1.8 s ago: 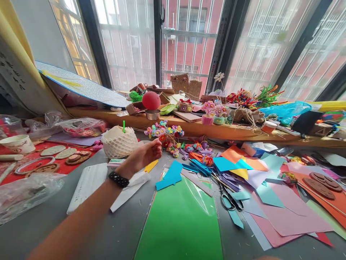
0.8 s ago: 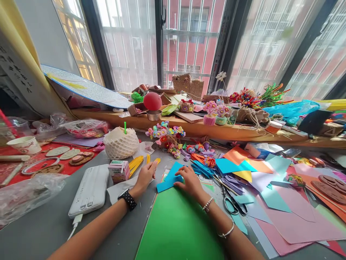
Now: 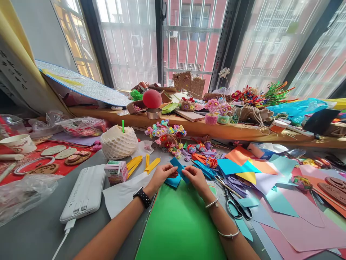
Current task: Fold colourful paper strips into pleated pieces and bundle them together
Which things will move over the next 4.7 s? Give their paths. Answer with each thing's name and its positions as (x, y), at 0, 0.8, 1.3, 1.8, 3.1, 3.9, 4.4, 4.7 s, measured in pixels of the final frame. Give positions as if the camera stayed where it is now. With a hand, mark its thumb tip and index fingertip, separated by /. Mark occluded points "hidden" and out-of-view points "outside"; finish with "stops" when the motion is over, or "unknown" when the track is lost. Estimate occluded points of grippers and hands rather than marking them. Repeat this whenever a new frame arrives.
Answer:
blue paper strip: (180, 170) (181, 167) (187, 165) (185, 165) (184, 167) (181, 174) (182, 170) (183, 170)
white tissue: (123, 195) (123, 195) (123, 195) (125, 194) (145, 181) (127, 183) stops
left hand: (178, 168)/(176, 171) (178, 168)/(177, 168) (171, 161)/(172, 165) (153, 174)/(148, 190) (146, 174)/(145, 179) (184, 168)/(182, 170) stops
right hand: (182, 171)/(183, 174) (185, 170)/(185, 172) (192, 164)/(192, 168) (192, 165)/(192, 170) (190, 165)/(191, 172) (186, 167)/(187, 173) (186, 170)/(184, 169) (184, 171)/(182, 168)

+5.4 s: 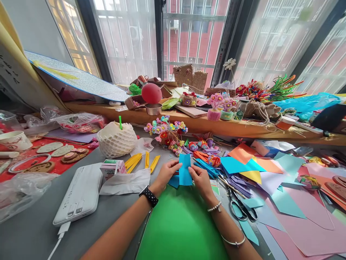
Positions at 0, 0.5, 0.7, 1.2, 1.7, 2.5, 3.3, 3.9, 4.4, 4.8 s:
blue paper strip: (185, 170) (181, 173) (184, 176) (183, 176) (181, 177) (184, 183) (184, 184) (187, 185) (185, 185) (184, 184)
left hand: (184, 165)/(185, 163) (182, 163)/(183, 164) (184, 166)/(184, 166) (183, 164)/(184, 165) (183, 165)/(184, 163) (188, 171)/(187, 173) (188, 170)/(180, 177) (189, 173)/(181, 178) (189, 173)/(183, 179) (189, 172)/(186, 176)
right hand: (189, 168)/(186, 172) (188, 168)/(188, 173) (189, 168)/(189, 165) (190, 171)/(185, 161) (190, 171)/(183, 162) (190, 167)/(189, 169) (190, 166)/(190, 169) (190, 166)/(190, 171) stops

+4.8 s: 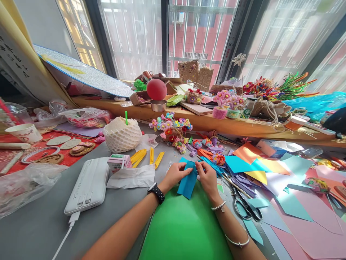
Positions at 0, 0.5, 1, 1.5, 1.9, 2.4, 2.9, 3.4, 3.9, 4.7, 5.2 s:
blue paper strip: (188, 181) (187, 179) (185, 178) (185, 180) (186, 180) (185, 181) (191, 156) (187, 154) (184, 152) (194, 154) (193, 154)
left hand: (194, 169)/(190, 173) (193, 167)/(190, 171) (191, 166)/(188, 170) (191, 168)/(188, 172) (192, 169)/(184, 174) (193, 170)/(186, 175) (184, 157)/(188, 163) (189, 162)/(186, 165) (189, 162)/(189, 162) (189, 162)/(189, 165) (192, 167)/(191, 170)
right hand: (197, 162)/(196, 169) (195, 164)/(195, 171) (193, 164)/(194, 171) (192, 165)/(193, 168) (194, 165)/(195, 169) (195, 164)/(195, 170) (201, 160)/(201, 164) (194, 163)/(196, 168) (197, 162)/(194, 163) (192, 166)/(190, 165) (194, 165)/(194, 165)

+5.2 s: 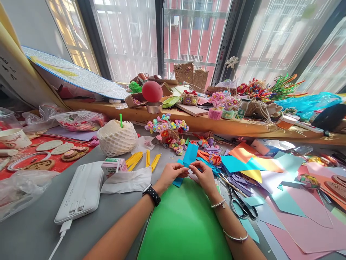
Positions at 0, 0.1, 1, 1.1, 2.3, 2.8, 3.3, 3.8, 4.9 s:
blue paper strip: (190, 155) (189, 155) (187, 156) (186, 156) (181, 156) (182, 156) (181, 157) (181, 157) (184, 159)
left hand: (189, 169)/(188, 171) (190, 170)/(188, 172) (190, 167)/(189, 172) (189, 167)/(188, 173) (185, 165)/(184, 163) (185, 165)/(182, 160) (185, 165)/(181, 159) (185, 165)/(179, 159) (187, 167)/(182, 161)
right hand: (190, 166)/(191, 167) (190, 166)/(191, 166) (191, 165)/(191, 168) (191, 165)/(190, 168) (186, 169)/(186, 173) (187, 169)/(187, 173) (185, 171)/(186, 174) (184, 172)/(188, 175) (191, 165)/(190, 173)

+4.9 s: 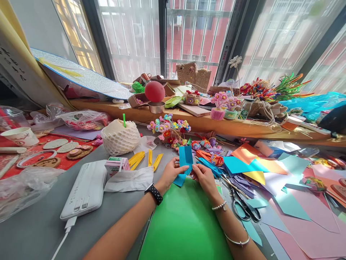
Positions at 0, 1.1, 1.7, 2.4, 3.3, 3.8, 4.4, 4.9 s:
blue paper strip: (186, 159) (187, 169) (187, 173) (185, 174) (187, 180) (187, 179) (186, 180) (186, 175)
left hand: (189, 167)/(184, 161) (189, 166)/(191, 164) (187, 164)/(186, 171) (188, 166)/(189, 167) (192, 173)/(183, 177) (192, 172)/(188, 177) (192, 173)/(186, 178) (191, 169)/(187, 174)
right hand: (193, 165)/(191, 173) (194, 166)/(193, 163) (195, 166)/(190, 159) (194, 165)/(190, 160) (193, 165)/(192, 168) (194, 166)/(193, 168) (194, 165)/(196, 173) (193, 166)/(194, 173)

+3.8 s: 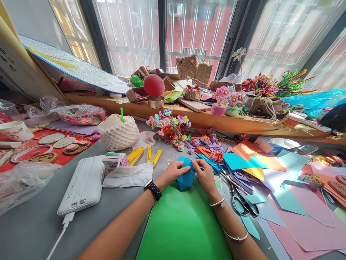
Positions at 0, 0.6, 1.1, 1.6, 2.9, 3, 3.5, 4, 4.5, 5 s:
blue paper strip: (186, 176) (186, 176) (185, 171) (185, 170) (186, 155) (186, 156) (185, 152) (189, 153) stops
left hand: (192, 168)/(187, 173) (192, 169)/(185, 174) (190, 165)/(187, 170) (190, 165)/(188, 170) (189, 163)/(186, 164) (189, 163)/(186, 165) (185, 158)/(182, 158) (184, 159)/(183, 160) (185, 160)/(184, 159) (190, 164)/(188, 165)
right hand: (193, 162)/(192, 164) (194, 161)/(196, 169) (192, 162)/(193, 169) (193, 161)/(194, 169) (192, 162)/(195, 170) (193, 161)/(194, 170) (193, 161)/(193, 155) (189, 166)/(187, 162) (188, 166)/(185, 166) (192, 162)/(192, 165)

